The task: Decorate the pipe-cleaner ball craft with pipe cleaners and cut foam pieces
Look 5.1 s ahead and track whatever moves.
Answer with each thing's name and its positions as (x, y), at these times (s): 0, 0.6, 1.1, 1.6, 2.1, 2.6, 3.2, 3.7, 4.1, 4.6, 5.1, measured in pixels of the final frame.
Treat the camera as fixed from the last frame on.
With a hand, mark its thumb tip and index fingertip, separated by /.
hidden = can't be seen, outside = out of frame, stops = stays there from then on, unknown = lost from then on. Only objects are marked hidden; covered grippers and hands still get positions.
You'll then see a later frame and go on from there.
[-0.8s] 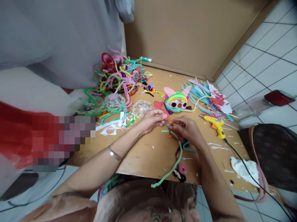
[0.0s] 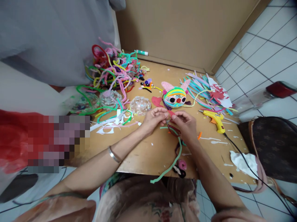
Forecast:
right hand: (172, 115)/(173, 117) (172, 115)/(172, 114) (170, 117)/(167, 116) (176, 115)/(172, 114) (174, 119)/(168, 116) (174, 117)/(172, 117) (172, 118)/(174, 120) (176, 116)/(174, 111) (173, 116)/(174, 118) (176, 115)/(177, 117) (172, 116)/(176, 112)

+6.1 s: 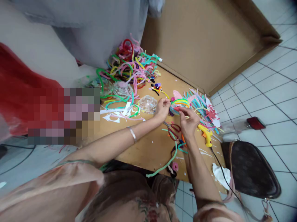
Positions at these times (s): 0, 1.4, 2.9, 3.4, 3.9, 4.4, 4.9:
red-handled scissors: (172, 128) (172, 128) (172, 128) (172, 128) (171, 129) (184, 127) (184, 126)
small red foam cutout: (177, 109) (173, 110) (178, 115) (178, 117) (170, 106) (171, 106) (176, 113)
left hand: (168, 103)/(168, 103) (170, 110)/(174, 107) (178, 117)/(178, 117) (180, 117)/(175, 119) (173, 108)/(169, 110) (173, 106)/(169, 107) (179, 114)/(175, 116)
right hand: (180, 112)/(177, 110) (176, 110)/(174, 107) (180, 118)/(179, 117) (182, 119)/(178, 117) (173, 132)/(169, 126) (177, 125)/(176, 118) (177, 123)/(173, 119)

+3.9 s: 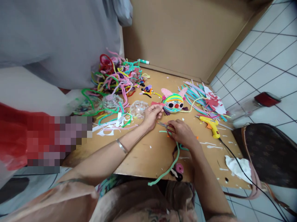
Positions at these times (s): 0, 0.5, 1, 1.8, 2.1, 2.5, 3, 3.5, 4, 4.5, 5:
red-handled scissors: (169, 128) (179, 123) (178, 123) stops
small red foam cutout: (161, 105) (162, 105) (168, 111) (167, 111) (167, 112) (167, 111) (167, 111) (168, 112) (168, 113) (167, 115) (166, 115)
left hand: (164, 106)/(161, 110) (163, 104)/(160, 107) (170, 111)/(168, 114) (171, 112)/(168, 113) (170, 112)/(167, 111) (170, 112)/(166, 109) (170, 112)/(167, 109) (172, 115)/(170, 109) (169, 115)/(169, 109) (168, 119)/(170, 110) (168, 117)/(169, 108)
right hand: (172, 131)/(168, 125) (172, 124)/(171, 116) (169, 121)/(168, 117) (171, 123)/(168, 119) (171, 123)/(169, 120) (171, 124)/(169, 121) (171, 125)/(170, 121) (170, 125)/(169, 120) (170, 126)/(169, 122) (169, 128)/(168, 122) (170, 129)/(173, 122)

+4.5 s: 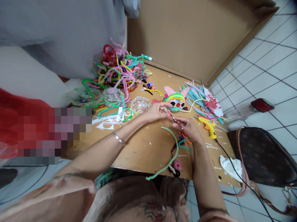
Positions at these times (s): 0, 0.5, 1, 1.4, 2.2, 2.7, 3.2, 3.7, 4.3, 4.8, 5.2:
red-handled scissors: (176, 121) (177, 122) (173, 126) stops
small red foam cutout: (168, 113) (167, 113) (170, 112) (174, 116) (174, 116) (174, 117) (174, 115) (173, 115) (166, 104) stops
left hand: (169, 118)/(172, 108) (169, 115)/(170, 106) (172, 113)/(169, 110) (176, 117)/(172, 114) (177, 117)/(172, 114) (175, 118)/(171, 115) (175, 115)/(171, 115) (174, 115)/(170, 116) (164, 105)/(164, 106) stops
right hand: (170, 126)/(168, 120) (170, 127)/(173, 121) (174, 128)/(169, 126) (171, 120)/(173, 113) (174, 117)/(173, 117) (174, 117)/(173, 119) (175, 115)/(175, 116) (175, 115)/(175, 117) (176, 104)/(174, 99) (173, 105)/(171, 101) (170, 106)/(169, 102)

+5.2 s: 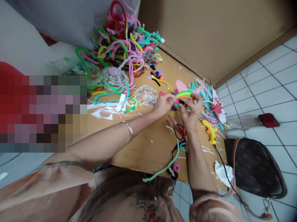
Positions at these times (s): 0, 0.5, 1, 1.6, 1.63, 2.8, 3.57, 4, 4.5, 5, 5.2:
left hand: (174, 101)/(175, 102) (173, 101)/(173, 98) (174, 103)/(175, 101) (173, 104)/(179, 102) (173, 104)/(179, 102) (174, 104)/(175, 102) (176, 111)/(181, 103) (176, 116)/(180, 103) stops

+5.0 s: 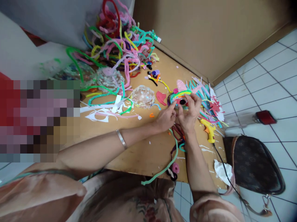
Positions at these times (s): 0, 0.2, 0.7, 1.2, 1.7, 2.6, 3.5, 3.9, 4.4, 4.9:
left hand: (174, 116)/(178, 100) (175, 115)/(177, 100) (173, 116)/(176, 100) (176, 115)/(177, 100) (176, 115)/(177, 99) (175, 105)/(177, 99) (174, 102)/(173, 103) (176, 101)/(174, 103) stops
right hand: (180, 105)/(183, 95) (183, 106)/(180, 99) (181, 107)/(178, 100) (185, 105)/(183, 100) stops

